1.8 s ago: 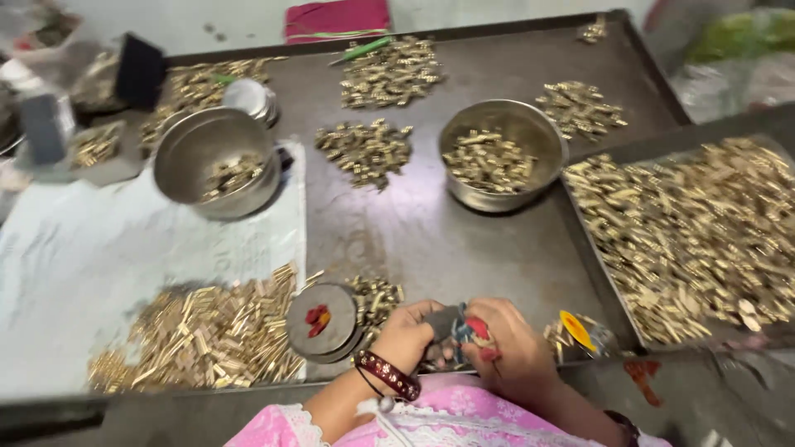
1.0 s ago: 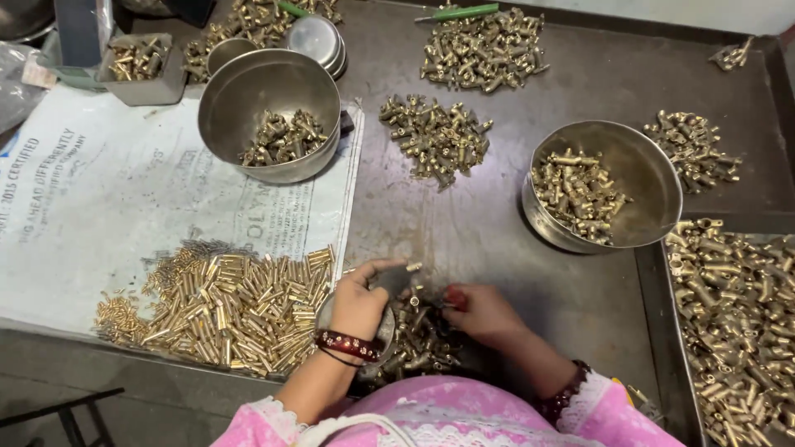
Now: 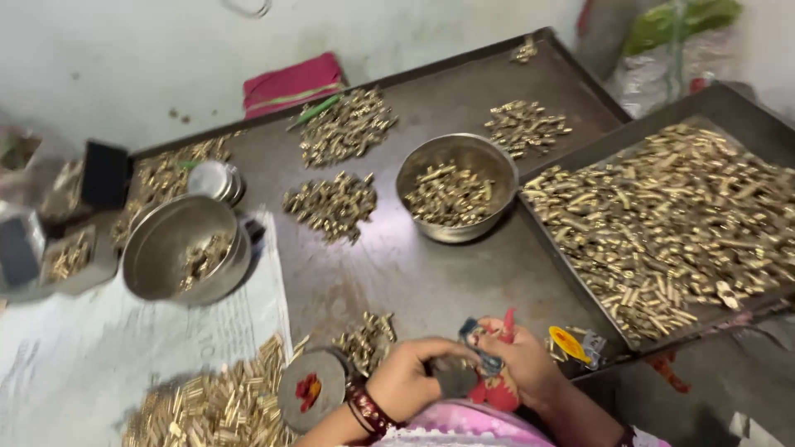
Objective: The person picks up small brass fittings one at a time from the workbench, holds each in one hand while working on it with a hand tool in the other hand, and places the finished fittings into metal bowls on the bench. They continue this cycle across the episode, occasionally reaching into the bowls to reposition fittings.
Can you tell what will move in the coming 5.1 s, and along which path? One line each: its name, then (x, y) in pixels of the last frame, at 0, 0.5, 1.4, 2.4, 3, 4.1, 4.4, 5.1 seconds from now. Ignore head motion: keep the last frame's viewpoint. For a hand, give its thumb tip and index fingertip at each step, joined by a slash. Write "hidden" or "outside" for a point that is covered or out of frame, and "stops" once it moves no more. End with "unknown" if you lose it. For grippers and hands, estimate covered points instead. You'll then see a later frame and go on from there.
red-handled tool wrapped in blue cloth: (492, 358) (560, 361) (468, 356) (404, 321) (474, 370) (586, 415) (594, 423) (478, 409)
dark grey gripping tool: (451, 375) (457, 189) (437, 355) (333, 347) (419, 369) (512, 350) (495, 364) (447, 403)
small brass fitting: hidden hidden hidden (349, 326) (432, 341) hidden hidden hidden
left hand: (468, 382)/(476, 364) (451, 198)/(457, 178) (444, 349)/(452, 347) (337, 353)/(341, 326) (421, 379)/(429, 343) (506, 357)/(522, 351) (505, 359)/(513, 354) (459, 401)/(466, 401)
right hand: (480, 337)/(474, 335) (560, 348)/(554, 344) (478, 354)/(475, 333) (397, 326)/(400, 315) (465, 373)/(455, 356) (580, 409)/(576, 395) (591, 423)/(589, 403) (479, 410)/(476, 381)

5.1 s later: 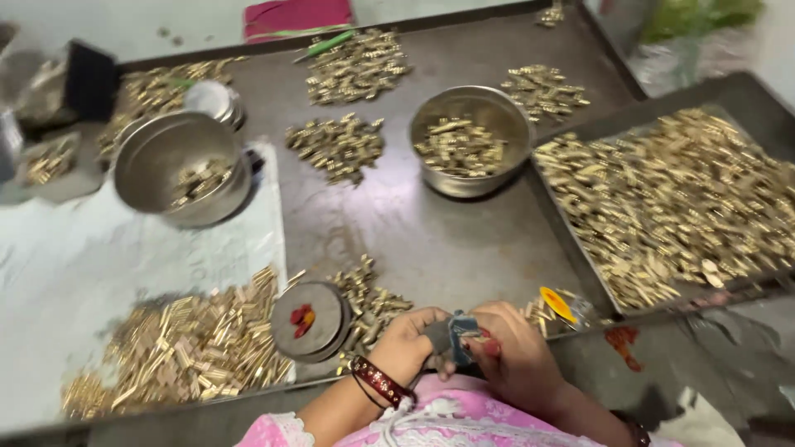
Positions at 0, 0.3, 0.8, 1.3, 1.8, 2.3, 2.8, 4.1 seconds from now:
red-handled tool wrapped in blue cloth: (471, 340) (440, 278) (393, 249) (427, 274) (495, 292) (566, 365) (559, 393) (458, 355)
dark grey gripping tool: (439, 335) (382, 301) (322, 271) (352, 284) (441, 281) (442, 140) hidden (425, 343)
small brass fitting: hidden (404, 284) (339, 254) (384, 270) (464, 273) hidden hidden hidden
left hand: (451, 335)/(457, 336) (390, 306)/(392, 293) (320, 283)/(329, 251) (349, 295)/(356, 271) (443, 282)/(457, 267) (450, 127)/(452, 113) (521, 325)/(543, 319) (432, 346)/(443, 344)
right hand: (471, 342)/(472, 315) (429, 276)/(426, 274) (389, 254)/(387, 243) (415, 274)/(415, 270) (481, 286)/(481, 271) (557, 361)/(557, 352) (547, 396)/(553, 376) (467, 361)/(459, 335)

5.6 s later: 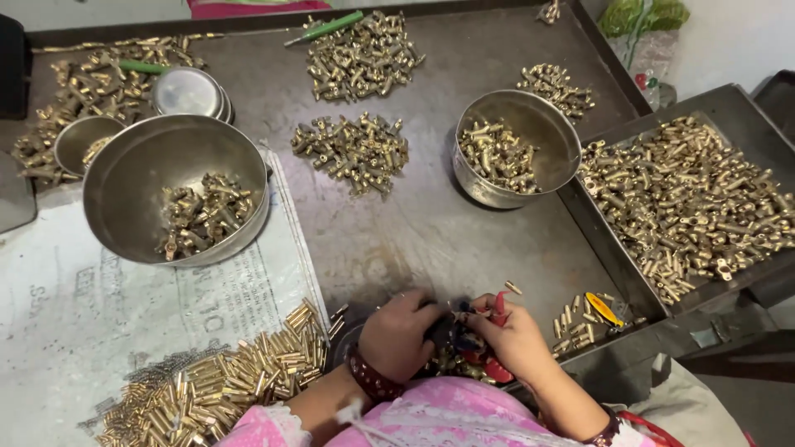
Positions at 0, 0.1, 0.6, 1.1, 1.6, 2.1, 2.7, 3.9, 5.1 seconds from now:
red-handled tool wrapped in blue cloth: (478, 330) (480, 331) (496, 340) (544, 343) (570, 340) (593, 339) (544, 298) (506, 324) (573, 347)
dark grey gripping tool: (437, 325) (435, 321) (472, 327) (521, 157) (539, 222) (514, 304) (419, 299) (442, 310) (564, 276)
small brass fitting: (513, 288) (513, 288) (513, 288) (513, 288) (513, 288) (489, 287) (447, 285) (471, 301) hidden
left hand: (428, 340)/(444, 309) (429, 339)/(452, 305) (464, 340)/(482, 319) (515, 160)/(529, 138) (525, 233)/(541, 227) (505, 311)/(529, 299) (413, 319)/(433, 282) (435, 321)/(460, 299) (560, 284)/(560, 285)
right hand: (469, 319)/(465, 316) (468, 320)/(464, 318) (489, 331)/(481, 325) (539, 342)/(535, 334) (568, 333)/(561, 327) (592, 332)/(597, 313) (534, 295)/(534, 281) (498, 325)/(497, 300) (576, 353)/(560, 344)

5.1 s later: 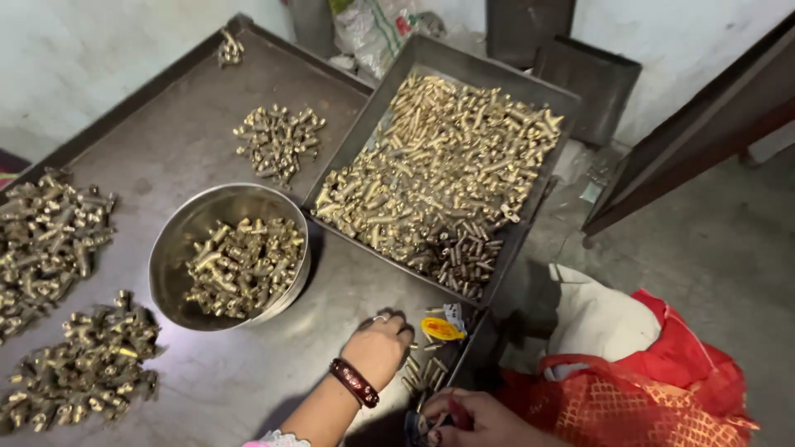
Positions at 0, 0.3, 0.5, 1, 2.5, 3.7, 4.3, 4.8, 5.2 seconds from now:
red-handled tool wrapped in blue cloth: (437, 422) (441, 417) (444, 422) outside outside (465, 365) (427, 408) outside outside
dark grey gripping tool: (400, 333) (392, 349) (363, 358) outside outside (403, 347) (337, 385) outside outside
small brass fitting: hidden hidden (372, 343) hidden outside hidden hidden hidden hidden
left hand: (398, 347)/(403, 343) (389, 340)/(398, 315) (363, 366)/(380, 337) outside outside (404, 366)/(406, 363) (341, 388)/(345, 353) outside outside
right hand: (439, 436)/(428, 422) (440, 433)/(434, 422) (441, 425)/(430, 418) outside outside (460, 351)/(451, 353) (431, 389)/(425, 378) outside outside

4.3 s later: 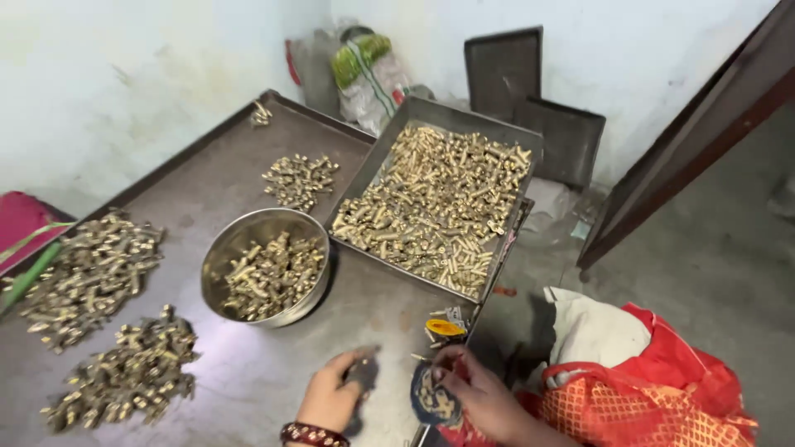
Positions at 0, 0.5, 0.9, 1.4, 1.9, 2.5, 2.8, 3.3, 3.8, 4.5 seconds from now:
red-handled tool wrapped in blue cloth: (441, 395) outside outside (394, 413) outside outside outside (383, 440) (440, 391) (447, 422)
dark grey gripping tool: (360, 375) outside outside outside outside outside outside outside (311, 294) hidden
left hand: (363, 377)/(366, 347) outside outside outside outside outside outside outside (304, 306)/(310, 274) (434, 352)/(436, 350)
right hand: (443, 377)/(437, 369) outside outside (378, 405)/(373, 393) outside outside outside (370, 444)/(366, 442) (431, 383)/(428, 387) (446, 434)/(435, 413)

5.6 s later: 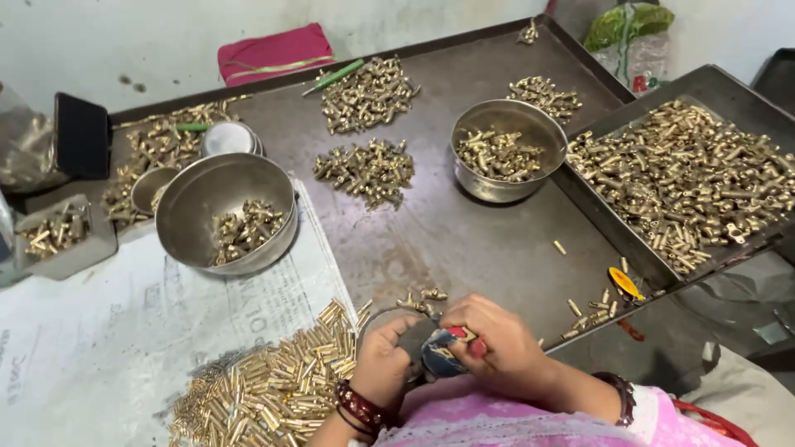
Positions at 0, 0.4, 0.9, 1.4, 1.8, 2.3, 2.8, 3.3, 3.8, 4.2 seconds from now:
red-handled tool wrapped in blue cloth: (451, 348) (506, 295) (459, 283) (461, 312) (498, 323) (586, 367) (609, 361) (574, 308) (476, 346) (495, 319)
dark grey gripping tool: (416, 339) (376, 291) (400, 298) (420, 316) (438, 317) (526, 164) (565, 232) (541, 294) (436, 346) (431, 334)
small brass fitting: hidden (396, 277) (420, 283) (440, 302) (453, 303) (534, 153) hidden hidden hidden hidden
small brass fitting: (559, 247) (559, 247) (559, 247) (559, 247) (559, 247) (559, 247) (580, 241) (561, 281) (501, 302) (453, 318)
left hand: (425, 340)/(432, 330) (386, 301)/(391, 281) (408, 296)/(411, 282) (425, 314)/(421, 303) (446, 319)/(450, 298) (521, 167)/(523, 144) (567, 240)/(571, 239) (546, 304)/(560, 280) (438, 359)/(458, 335) (430, 353)/(450, 324)
right hand: (450, 339)/(446, 326) (503, 293)/(495, 283) (451, 290)/(453, 276) (461, 311)/(440, 292) (487, 326)/(492, 320) (579, 364)/(581, 349) (605, 358)/(604, 342) (571, 309)/(565, 284) (475, 349)/(474, 323) (491, 308)/(490, 300)

